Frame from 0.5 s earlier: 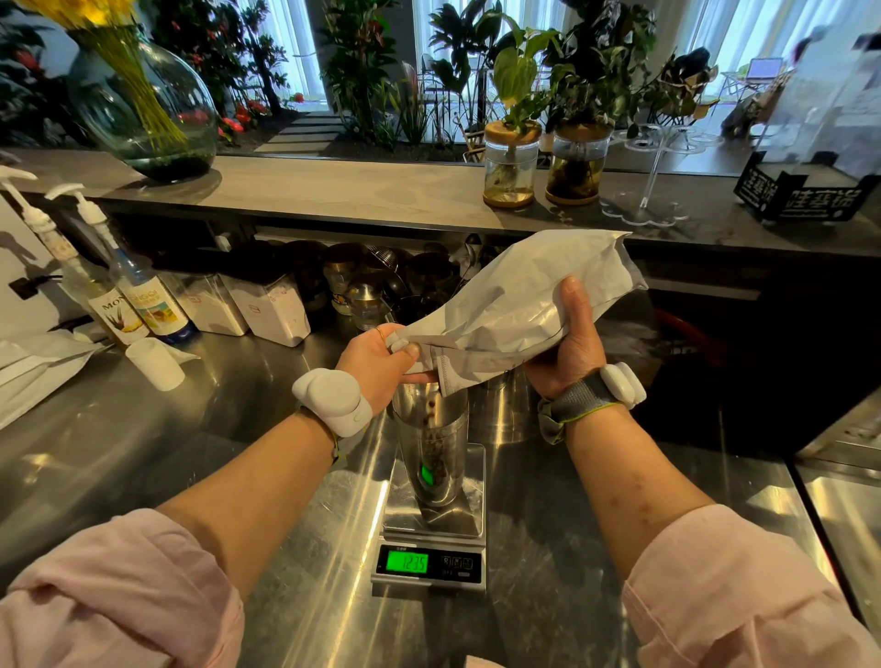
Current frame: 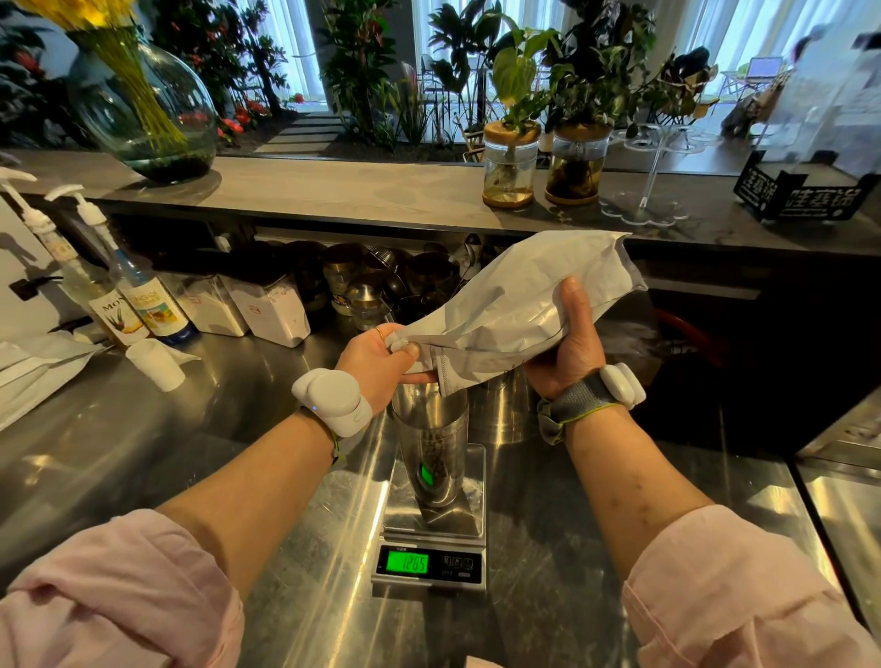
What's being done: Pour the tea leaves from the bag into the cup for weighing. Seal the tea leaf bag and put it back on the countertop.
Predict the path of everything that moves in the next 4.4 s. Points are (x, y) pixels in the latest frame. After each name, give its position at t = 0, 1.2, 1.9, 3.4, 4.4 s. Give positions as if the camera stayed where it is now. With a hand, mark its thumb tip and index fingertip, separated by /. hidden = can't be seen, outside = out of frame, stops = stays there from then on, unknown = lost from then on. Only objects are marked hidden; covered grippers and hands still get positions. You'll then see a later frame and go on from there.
white tea leaf bag: (516, 306) (517, 306) (516, 304) (326, 235) (222, 470)
left hand: (417, 343)/(429, 334) (415, 347)/(429, 337) (415, 345)/(427, 338) (192, 167)/(198, 152) (221, 395)/(225, 399)
right hand: (560, 276)/(539, 271) (560, 278)/(538, 270) (558, 278)/(538, 269) (389, 219)/(349, 223) (232, 423)/(244, 416)

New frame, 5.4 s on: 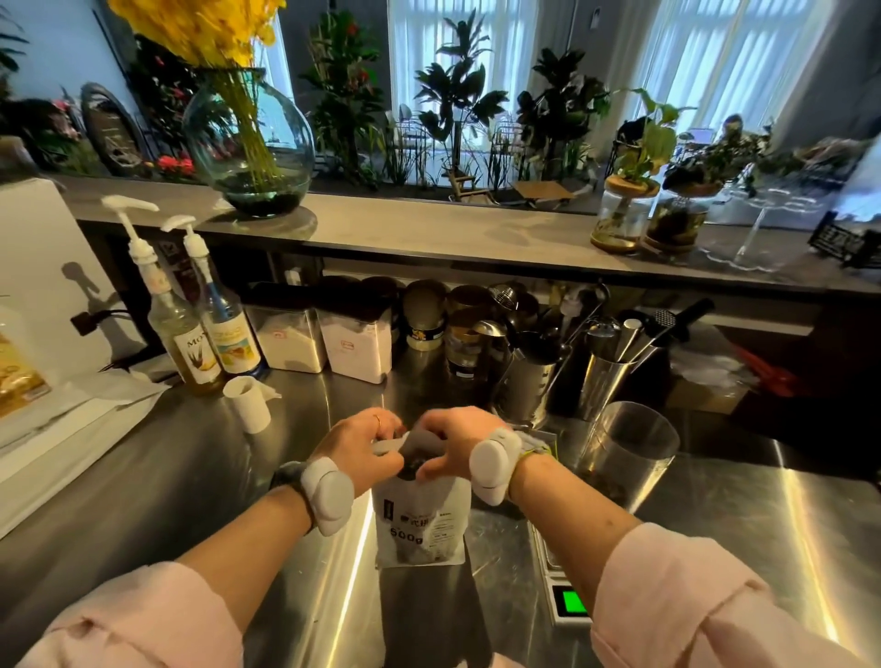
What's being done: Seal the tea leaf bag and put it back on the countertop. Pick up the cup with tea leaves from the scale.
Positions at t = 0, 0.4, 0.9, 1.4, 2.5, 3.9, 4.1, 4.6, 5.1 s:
white tea leaf bag: (420, 504) (427, 509) (426, 508) (424, 510) (423, 493) (483, 393) stops
tall clear plastic cup: (622, 461) (622, 461) (622, 461) (622, 461) (622, 461) (622, 461) (622, 461) (619, 470) (519, 478)
left hand: (398, 454)/(389, 452) (403, 483)/(408, 447) (397, 462)/(394, 465) (386, 466)/(380, 460) (394, 444)/(381, 448) (482, 352)/(491, 320) (557, 414)/(565, 378) (623, 476)/(596, 416) (509, 473)/(493, 417)
right hand: (415, 473)/(415, 430) (443, 444)/(444, 440) (423, 465)/(422, 448) (398, 457)/(404, 452) (448, 446)/(457, 439) (556, 349)/(550, 344) (633, 356)/(612, 347) (641, 500)/(633, 438) (528, 492)/(526, 433)

